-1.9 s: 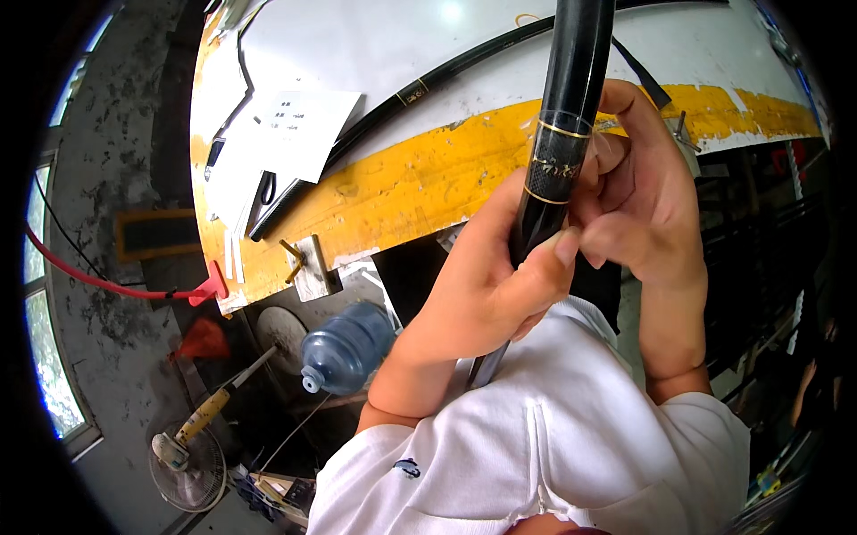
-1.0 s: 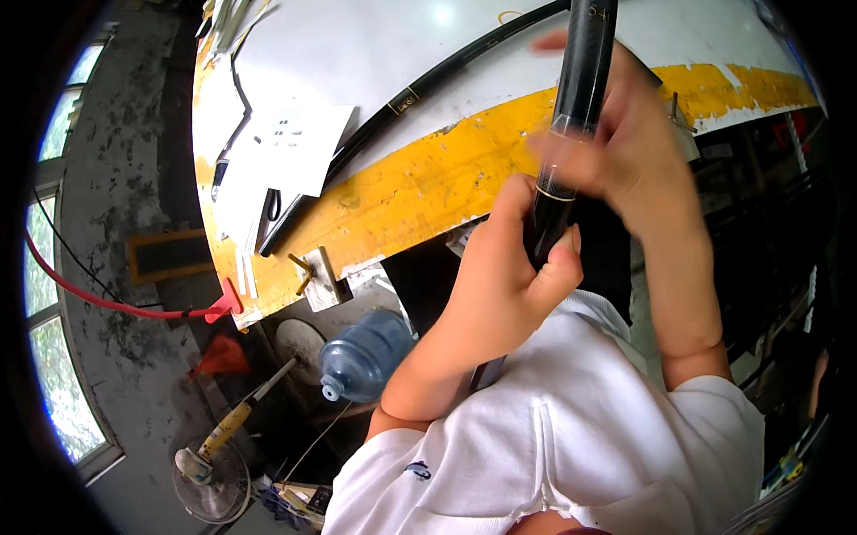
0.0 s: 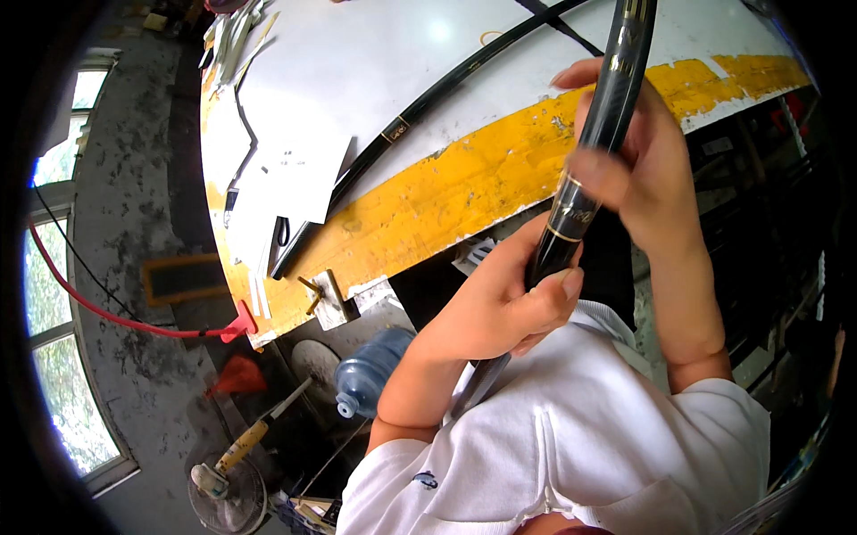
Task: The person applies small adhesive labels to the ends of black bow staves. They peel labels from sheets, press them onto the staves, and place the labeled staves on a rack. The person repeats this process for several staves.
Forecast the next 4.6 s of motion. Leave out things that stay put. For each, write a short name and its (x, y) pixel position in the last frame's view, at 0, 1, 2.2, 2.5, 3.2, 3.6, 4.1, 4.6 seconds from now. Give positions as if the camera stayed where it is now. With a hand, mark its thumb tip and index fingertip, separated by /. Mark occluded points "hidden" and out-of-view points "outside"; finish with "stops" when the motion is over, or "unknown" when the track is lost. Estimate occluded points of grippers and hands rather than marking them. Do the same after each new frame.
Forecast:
black rod with gold markings: (608, 120) (637, 75) (620, 117) (626, 131) (642, 202) (504, 285) (508, 257) (629, 235)
left hand: (577, 277)/(568, 276) (454, 320)/(446, 301) (422, 329)/(418, 316) (430, 330)/(421, 316) (464, 335)/(451, 317) (477, 323)/(463, 293) (444, 310)/(437, 277) (492, 342)/(483, 319)
right hand: (563, 162)/(560, 84) (553, 215)/(563, 224) (626, 219)/(622, 209) (625, 232)/(620, 218) (690, 178)/(679, 168) (748, 136)/(731, 124) (730, 119)/(717, 121) (724, 139)/(716, 136)

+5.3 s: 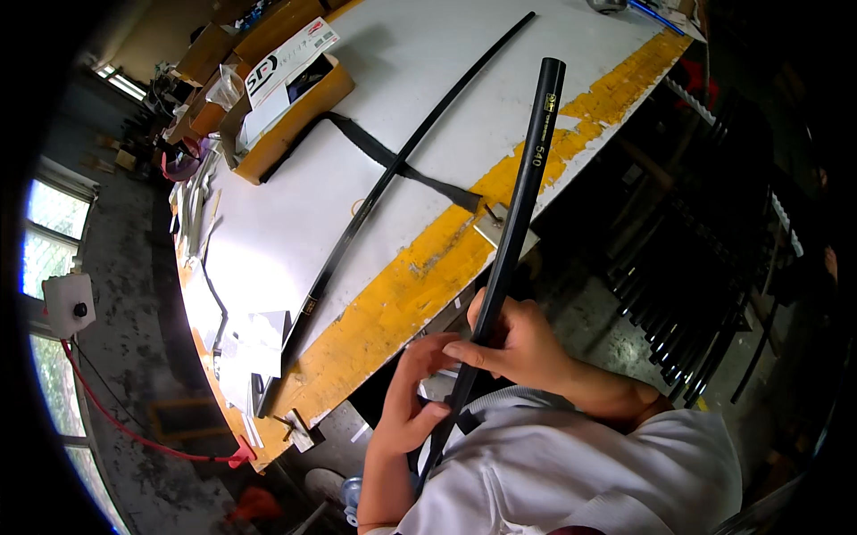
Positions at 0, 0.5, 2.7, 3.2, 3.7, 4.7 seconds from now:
black rod with gold markings: (491, 308) (484, 290) hidden hidden hidden hidden
black rod with gold markings: hidden hidden hidden outside (359, 113) (442, 279)
left hand: (451, 408)/(446, 342) (473, 408)/(464, 375) (525, 468)/(522, 419) (504, 451)/(498, 422) (413, 408)/(376, 395) (371, 356)/(360, 345)

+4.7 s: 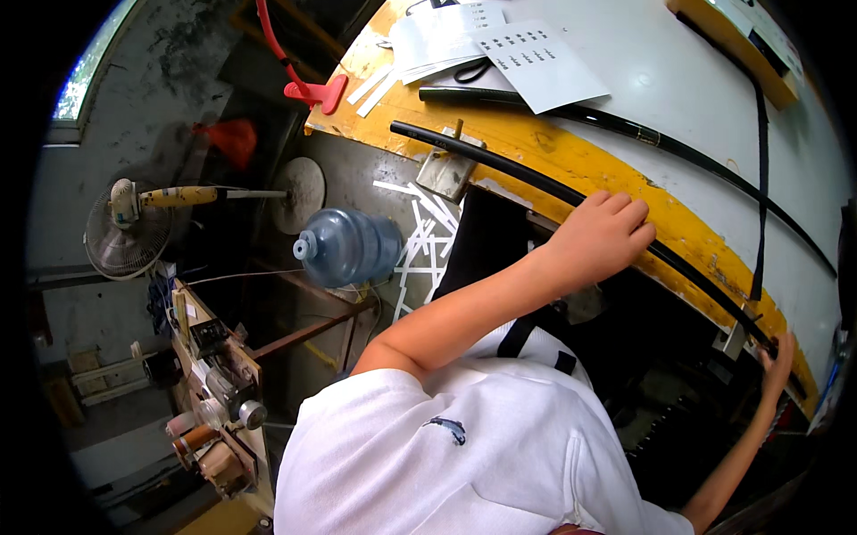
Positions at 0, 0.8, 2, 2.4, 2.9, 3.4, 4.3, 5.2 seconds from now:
black rod with gold markings: (643, 241) (633, 246) (595, 236) (595, 236) (595, 236) (575, 215) (568, 180) (568, 180)
white sheet of printed labels: (538, 64) (538, 64) (540, 21) (523, 38) (505, 40) (496, 39) (501, 36) (504, 44)
left hand: (632, 243)/(644, 229) (597, 242)/(613, 211) (506, 189)/(524, 170) (483, 191)/(497, 173) (474, 225)/(490, 202) (408, 148)/(403, 121) (396, 90)/(407, 74) (477, 80)/(487, 45)
right hand: (766, 351)/(779, 334) (610, 165)/(606, 114) (592, 72)/(585, 53) (593, 86)/(591, 76) (590, 81)/(575, 68) (560, 190)/(558, 149) (529, 71)/(524, 53) (479, 22)/(479, 18)

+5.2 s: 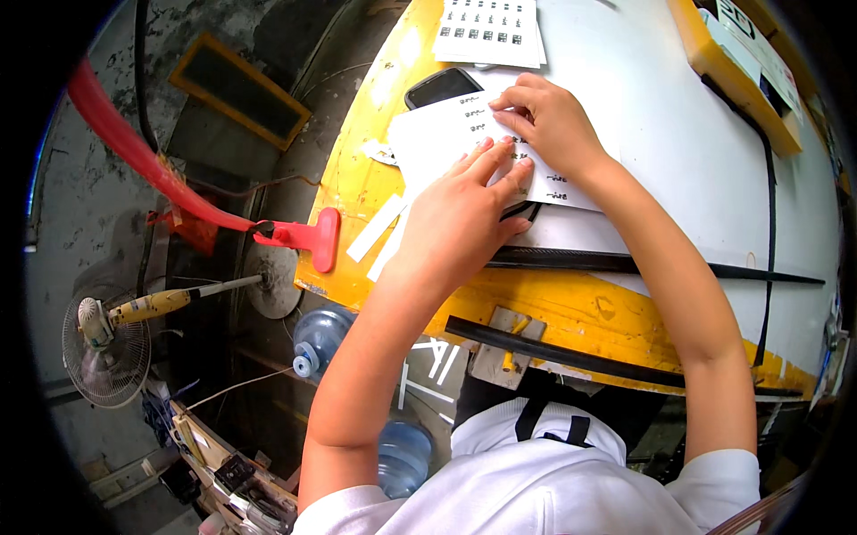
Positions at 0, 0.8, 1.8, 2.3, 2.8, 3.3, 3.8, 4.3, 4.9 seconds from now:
black rod with gold markings: (643, 373) (643, 373) (643, 373) (613, 364) (628, 363) (631, 366) (637, 370) stops
white sheet of printed labels: (549, 163) (552, 169) (568, 183) (565, 219) (565, 219) (565, 219) hidden hidden hidden
clear label with gold characters: hidden hidden (660, 164) (667, 378) (617, 413) (593, 419) (565, 421) (554, 440) (543, 415)
left hand: (516, 216)/(527, 164) (519, 215)/(527, 165) (524, 201)/(542, 161) (459, 337)/(473, 306) (491, 331)/(491, 312) (494, 341)/(503, 319) (565, 458)/(534, 381) (561, 441)/(551, 424) (521, 413)/(504, 409)
right hand: (501, 113)/(497, 104) (506, 110)/(499, 93) (664, 131)/(660, 119) (669, 360)/(674, 349) (622, 401)/(636, 392) (601, 407)/(616, 397) (585, 420)/(595, 412) (562, 455)/(581, 407) (569, 421)/(585, 413)

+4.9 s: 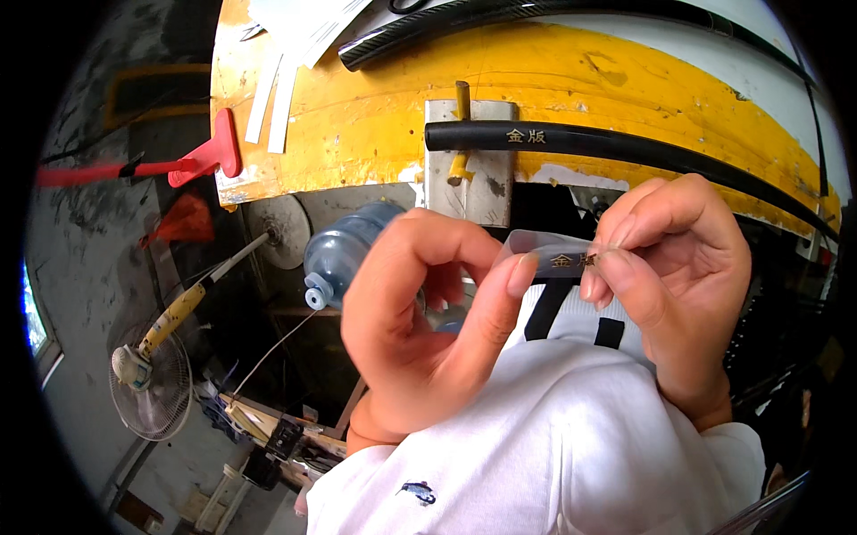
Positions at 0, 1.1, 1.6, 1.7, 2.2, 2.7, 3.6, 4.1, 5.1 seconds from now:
clear label with gold characters: (552, 257) (516, 139) stops
left hand: (512, 262)/(475, 259) (467, 146)/(437, 151) (461, 154)/(433, 157) (458, 152)/(434, 155) (462, 149)/(438, 155) (460, 150)/(441, 153) (464, 155)/(439, 158) (466, 149)/(447, 152) (466, 142)/(444, 147)
right hand: (607, 264)/(631, 241) (570, 154)/(578, 69) (567, 157)/(593, 76) (568, 159)/(591, 73) (568, 170)/(588, 67) (571, 167)/(587, 64) (575, 172)/(583, 69) (591, 174)/(599, 94) (641, 207)/(609, 147)

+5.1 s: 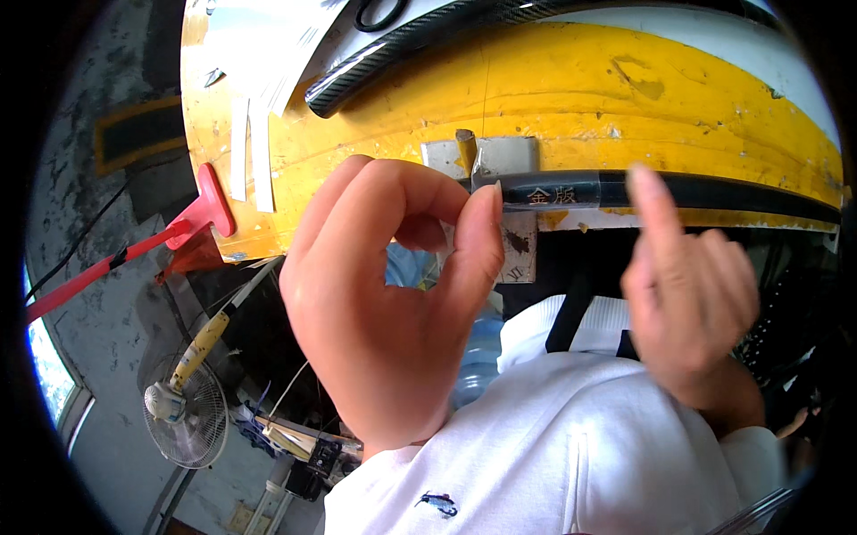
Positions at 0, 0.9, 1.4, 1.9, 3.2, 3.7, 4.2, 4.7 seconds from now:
clear label with gold characters: (541, 193) (742, 436) (810, 364) (826, 361) hidden hidden hidden hidden
left hand: (474, 197)/(448, 211) (692, 495)/(674, 454) (768, 413)/(776, 387) (781, 396)/(791, 376) (771, 359)/(759, 345) (547, 343)/(552, 321) (536, 290)/(530, 268) (548, 270)/(538, 250)

